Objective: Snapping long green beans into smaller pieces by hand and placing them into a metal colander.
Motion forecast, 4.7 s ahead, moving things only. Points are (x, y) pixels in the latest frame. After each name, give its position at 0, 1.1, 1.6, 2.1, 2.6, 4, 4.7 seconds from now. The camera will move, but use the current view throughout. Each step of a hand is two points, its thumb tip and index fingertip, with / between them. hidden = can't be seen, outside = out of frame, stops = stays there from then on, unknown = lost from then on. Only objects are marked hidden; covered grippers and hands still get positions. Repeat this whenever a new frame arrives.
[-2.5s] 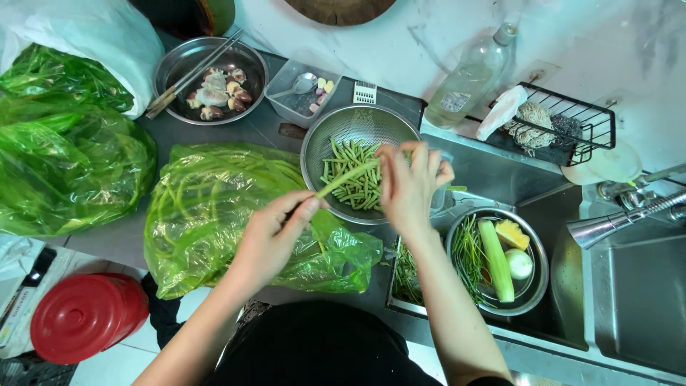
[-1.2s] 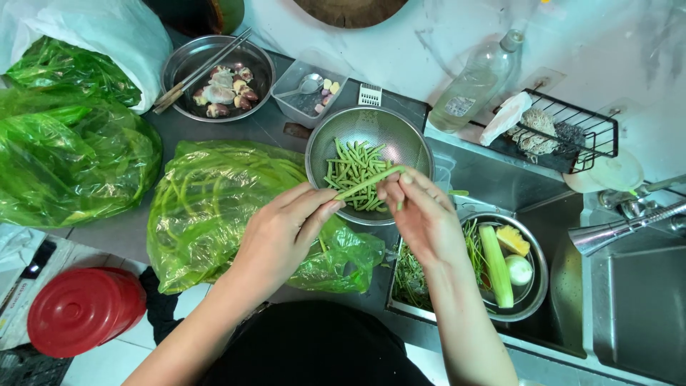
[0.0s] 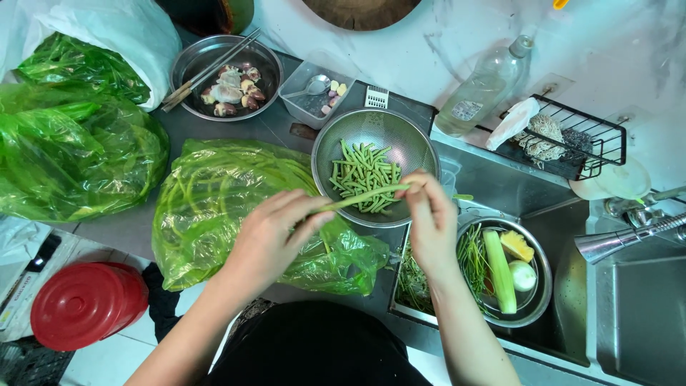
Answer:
long green bean: (348, 200) (345, 188) (331, 181) (329, 190) (325, 191) (343, 195) (341, 191)
left hand: (331, 218)/(326, 201) (341, 205)/(341, 186) (325, 194)/(329, 178) (328, 205)/(320, 187) (319, 206)/(319, 195) (335, 210)/(330, 196) (329, 203)/(336, 206)
right hand: (411, 187)/(398, 189) (369, 182)/(357, 175) (360, 176)/(360, 151) (361, 193)/(350, 174) (373, 185)/(367, 175) (403, 168)/(399, 163) (358, 189)/(352, 184)

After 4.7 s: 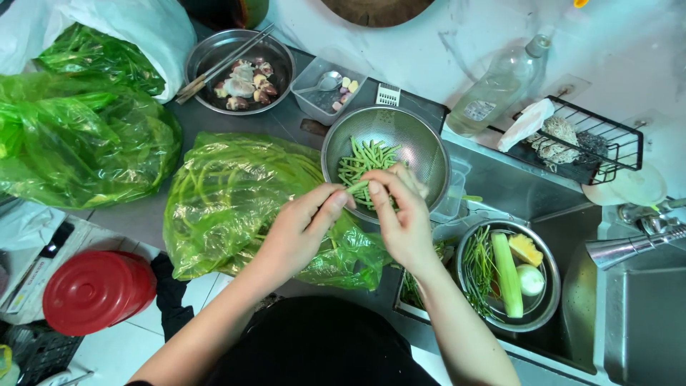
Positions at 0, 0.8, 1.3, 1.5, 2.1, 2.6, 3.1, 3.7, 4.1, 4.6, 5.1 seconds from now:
long green bean: (354, 189) (336, 195) (339, 194) (357, 194) (404, 214) hidden hidden hidden hidden hidden hidden
long green bean: hidden hidden hidden hidden hidden hidden hidden (315, 212) (366, 236) (387, 220) (380, 220)
left hand: (342, 200)/(348, 204) (330, 194)/(338, 212) (337, 184)/(355, 184) (344, 187)/(353, 180) (402, 220)/(401, 202) (282, 260)/(301, 257) (279, 261)/(289, 252) (376, 230)/(396, 205) (389, 248)/(388, 230) (380, 226)/(377, 215) (384, 231)/(385, 213)
right hand: (371, 188)/(366, 182) (351, 206)/(335, 178) (384, 170)/(397, 143) (378, 205)/(368, 189) (454, 232)/(454, 226) (435, 256)/(426, 244) (387, 260)/(374, 250) (418, 244)/(424, 233) (457, 255)/(459, 256) (460, 244)/(471, 220) (424, 236)/(420, 221)

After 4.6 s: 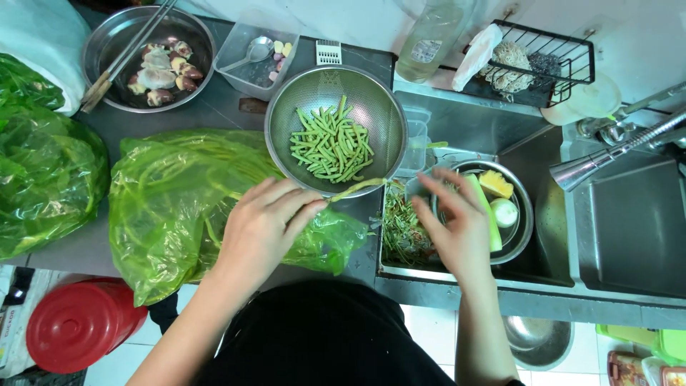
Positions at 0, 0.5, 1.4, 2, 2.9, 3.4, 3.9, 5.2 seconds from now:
long green bean: (327, 200) (321, 201) (295, 204) (299, 195) (282, 175) (282, 186) (274, 183) (271, 179)
left hand: (320, 208)/(315, 197) (324, 214)/(322, 195) (297, 216)/(295, 198) (307, 207)/(303, 188) (279, 184)/(276, 172) (279, 198)/(279, 183) (274, 193)/(273, 179) (273, 195)/(270, 177)
right hand: (415, 204)/(421, 176) (374, 205)/(366, 190) (377, 189)/(371, 181) (333, 196)/(329, 180) (313, 181)/(293, 145) (352, 145)/(342, 140) (310, 181)/(291, 159) (324, 152)/(316, 142)

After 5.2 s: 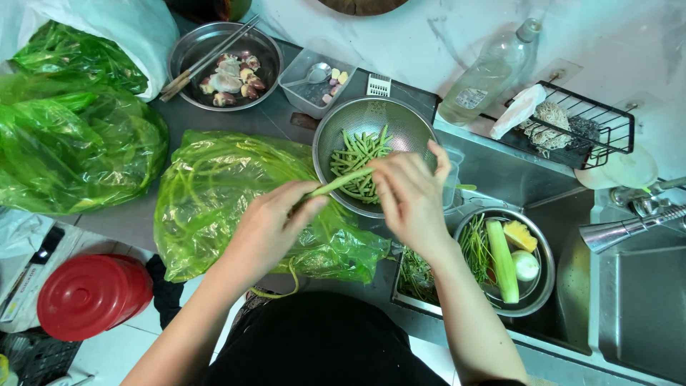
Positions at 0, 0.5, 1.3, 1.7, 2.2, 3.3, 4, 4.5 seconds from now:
long green bean: (324, 190) (329, 187) (312, 180) (316, 182) (324, 183) (317, 184) (322, 177) (330, 183)
left hand: (324, 204)/(322, 188) (321, 201)/(320, 183) (300, 197)/(299, 181) (309, 196)/(310, 180) (319, 199)/(317, 184) (318, 198)/(313, 180) (317, 191)/(318, 180) (323, 197)/(325, 183)
right hand: (376, 175)/(370, 165) (419, 164)/(407, 154) (423, 139)/(412, 138) (357, 180)/(351, 145) (370, 169)/(361, 164) (347, 185)/(339, 169) (370, 165)/(375, 135) (369, 176)/(370, 172)

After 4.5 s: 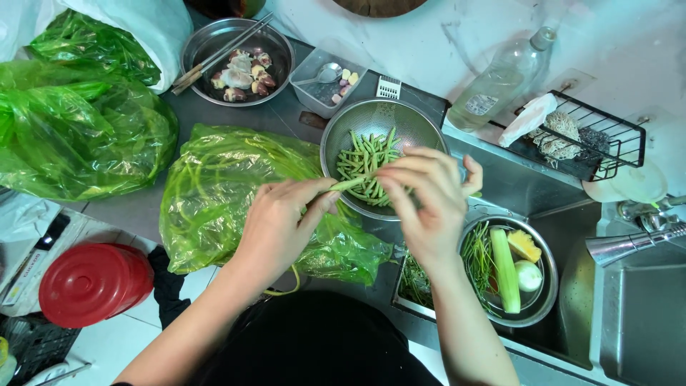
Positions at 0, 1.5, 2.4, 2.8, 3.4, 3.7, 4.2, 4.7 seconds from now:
long green bean: (341, 187) (360, 196) (356, 192) (361, 196) (355, 188) (361, 196) (394, 220) hidden
left hand: (334, 200)/(336, 186) (353, 209)/(354, 192) (348, 192)/(356, 187) (353, 199)/(359, 187) (336, 182)/(339, 175) (348, 193)/(351, 175) (376, 228)/(372, 224) (373, 178)/(361, 149)
right hand: (380, 182)/(382, 177) (373, 200)/(368, 187) (387, 178)/(381, 158) (373, 187)/(373, 175) (379, 209)/(380, 196) (375, 217)/(378, 206) (410, 230)/(402, 220) (442, 227)/(430, 222)

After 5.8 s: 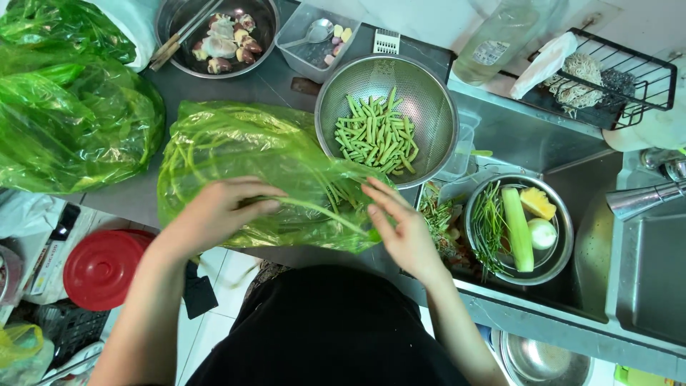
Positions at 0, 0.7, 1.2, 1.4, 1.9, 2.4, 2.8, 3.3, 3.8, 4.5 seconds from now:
long green bean: (281, 199) (311, 171) (334, 168) (338, 164) (332, 168) (335, 163) (324, 164) (311, 154) (306, 156) (272, 155)
left hand: (277, 211)/(283, 197) (308, 181)/(314, 161) (333, 178)/(339, 161) (336, 175)/(341, 157) (341, 178)/(346, 160) (332, 167)/(331, 154) (340, 175)/(338, 150) (328, 148)/(327, 142) (336, 136)/(338, 137) (302, 119)/(305, 124)
right hand: (370, 210)/(364, 187) (422, 220)/(429, 213) (439, 230)/(448, 206) (468, 197)/(470, 175) (417, 191)/(416, 174) (426, 181)/(428, 144) (402, 172)/(398, 158) (398, 123)/(385, 119) (409, 94)/(396, 86) (395, 99)/(397, 56)

